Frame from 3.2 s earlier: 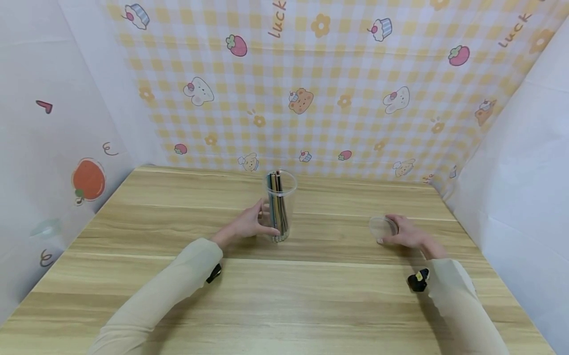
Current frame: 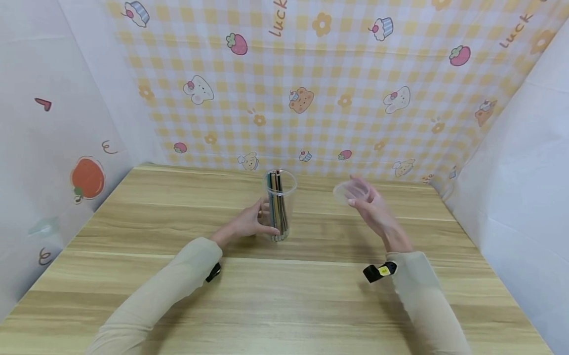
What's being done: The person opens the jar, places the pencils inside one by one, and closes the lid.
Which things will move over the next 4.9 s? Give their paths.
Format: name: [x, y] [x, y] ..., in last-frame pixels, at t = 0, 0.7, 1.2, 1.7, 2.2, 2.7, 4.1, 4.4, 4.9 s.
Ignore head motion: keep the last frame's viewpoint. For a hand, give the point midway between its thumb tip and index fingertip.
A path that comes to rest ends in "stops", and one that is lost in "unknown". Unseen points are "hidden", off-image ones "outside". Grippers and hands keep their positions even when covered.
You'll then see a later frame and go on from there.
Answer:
clear plastic jar lid: [351, 191] [339, 181] [328, 174] [305, 174] [288, 176] [281, 180] stops
right hand: [347, 189] [334, 181] [321, 173] [299, 174] [281, 176] [273, 179] [265, 179] stops

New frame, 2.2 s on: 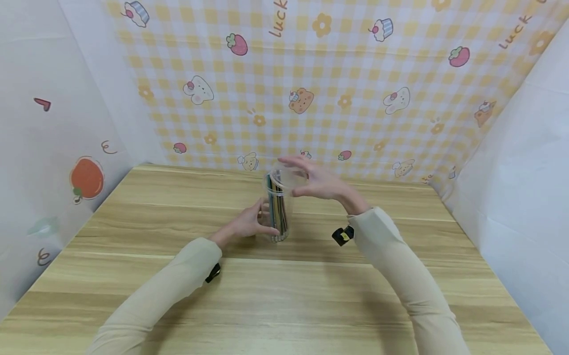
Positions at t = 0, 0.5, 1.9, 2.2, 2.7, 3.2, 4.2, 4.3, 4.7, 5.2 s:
right hand: [281, 177] [273, 179] [265, 180] [271, 179] [267, 179] [274, 178] [271, 179] [270, 178] [276, 177] unknown

